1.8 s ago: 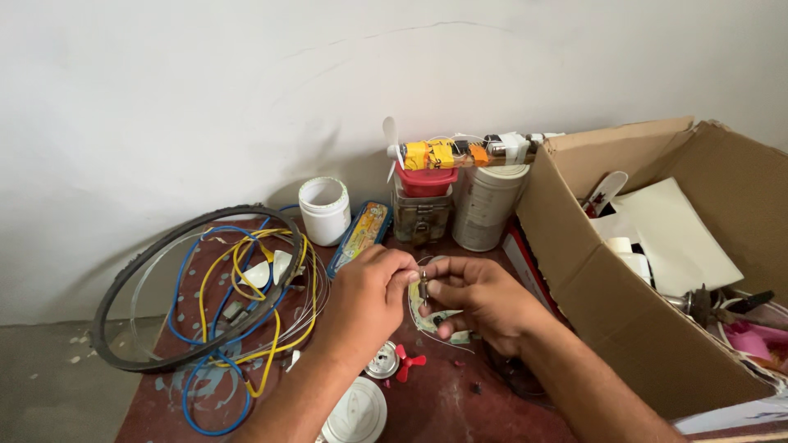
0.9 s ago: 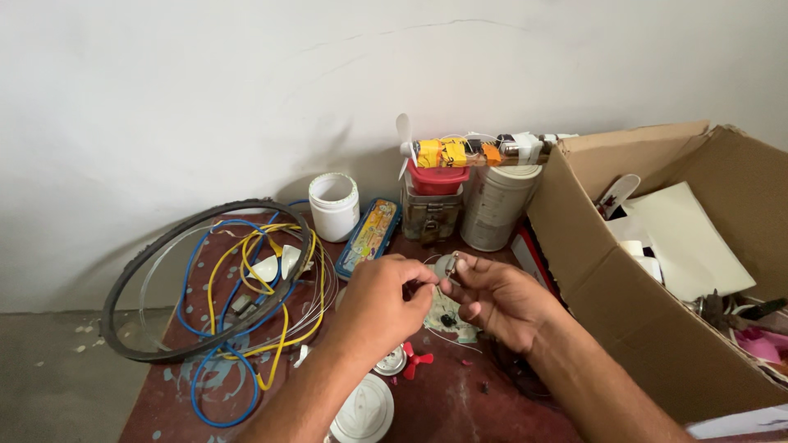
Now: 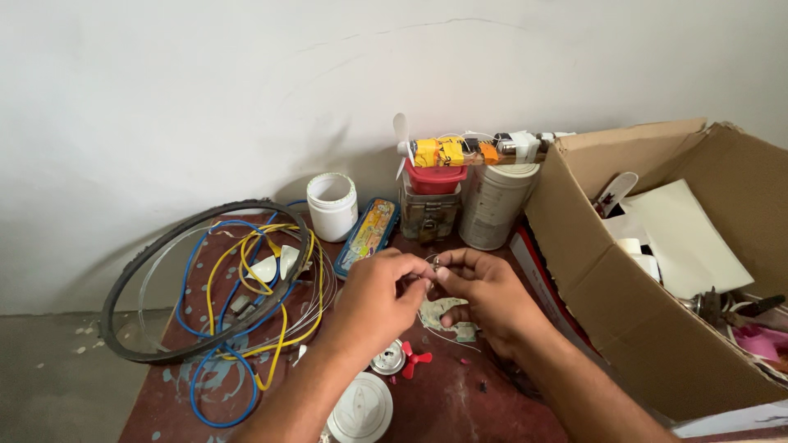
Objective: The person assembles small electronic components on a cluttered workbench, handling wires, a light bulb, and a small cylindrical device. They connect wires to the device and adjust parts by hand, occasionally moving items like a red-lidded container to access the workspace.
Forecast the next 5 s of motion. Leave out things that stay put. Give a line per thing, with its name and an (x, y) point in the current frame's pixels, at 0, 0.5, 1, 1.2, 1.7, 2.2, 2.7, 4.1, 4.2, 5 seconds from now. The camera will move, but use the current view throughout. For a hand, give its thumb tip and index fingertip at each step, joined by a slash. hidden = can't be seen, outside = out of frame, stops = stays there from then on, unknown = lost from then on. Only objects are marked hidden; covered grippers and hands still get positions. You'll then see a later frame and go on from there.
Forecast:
small silver DC motor: (437, 265) (434, 279) (431, 294) (432, 294) (429, 295) (438, 278) (446, 268) (448, 265) (445, 267) (430, 289)
right hand: (441, 269)/(433, 266) (434, 283)/(425, 279) (437, 287)/(421, 283) (438, 284)/(422, 285) (435, 291)/(421, 287) (445, 276)/(432, 270) (454, 269)/(439, 258) (459, 263)/(447, 256) (455, 262)/(444, 257) (424, 299)/(417, 296)

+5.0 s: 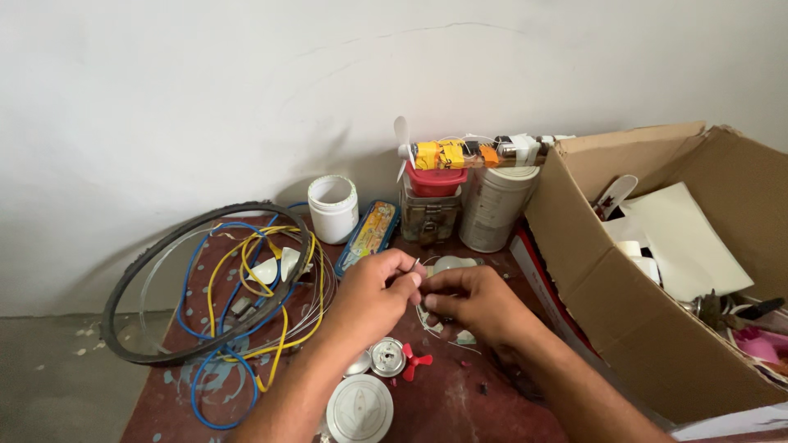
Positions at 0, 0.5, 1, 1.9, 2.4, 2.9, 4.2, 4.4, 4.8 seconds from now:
small silver DC motor: (431, 291) (421, 307) (437, 276) (450, 273) (446, 271) (441, 280) (455, 266) stops
thin white wire: (424, 325) (431, 334) (421, 327) (423, 329) (428, 333) (428, 333) (431, 337) stops
small orange and black screwdriver: hidden (397, 249) (403, 248) (420, 263) (428, 275) (428, 283) (436, 278) stops
left hand: (417, 275)/(421, 274) (401, 261)/(407, 258) (415, 254)/(420, 247) (437, 276)/(430, 255) (430, 284)/(434, 266) (429, 289)/(433, 271) (436, 285)/(437, 265) (436, 287)/(439, 265) (440, 291)/(442, 270)
right hand: (425, 301)/(418, 298) (428, 303)/(412, 296) (450, 278)/(431, 261) (462, 275)/(445, 258) (458, 269)/(445, 261) (450, 272)/(437, 267) (470, 266)/(455, 258) (465, 263)/(451, 255) (455, 264)/(441, 256)

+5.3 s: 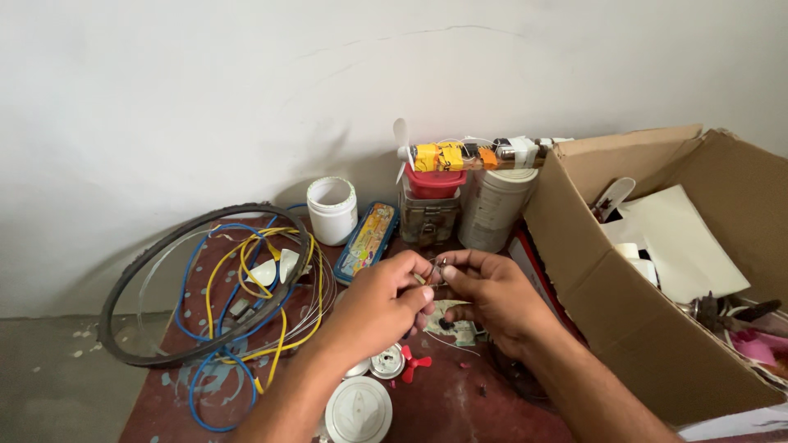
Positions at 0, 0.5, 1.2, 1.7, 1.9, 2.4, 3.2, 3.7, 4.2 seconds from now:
small silver DC motor: (441, 271) hidden hidden hidden hidden (432, 297) (435, 287) (443, 280) (453, 278)
thin white wire: (432, 335) (438, 334) (434, 326) (425, 321) stops
small orange and black screwdriver: (425, 285) (419, 299) (416, 281) (415, 271) (417, 270) (417, 262) (413, 256) (421, 256) (433, 263)
left hand: (430, 293)/(434, 285) (430, 290)/(435, 284) (421, 294)/(420, 280) (426, 285)/(420, 269) (426, 285)/(420, 269) (426, 273)/(416, 259) (424, 266)/(414, 255) (431, 268)/(424, 255) (438, 276)/(434, 259)
right hand: (449, 270)/(439, 265) (432, 285)/(428, 277) (427, 314)/(417, 307) (433, 305)/(423, 296) (433, 304)/(424, 296) (437, 294)/(425, 286) (449, 283)/(429, 276) (456, 279)/(435, 270) (463, 278)/(445, 264)

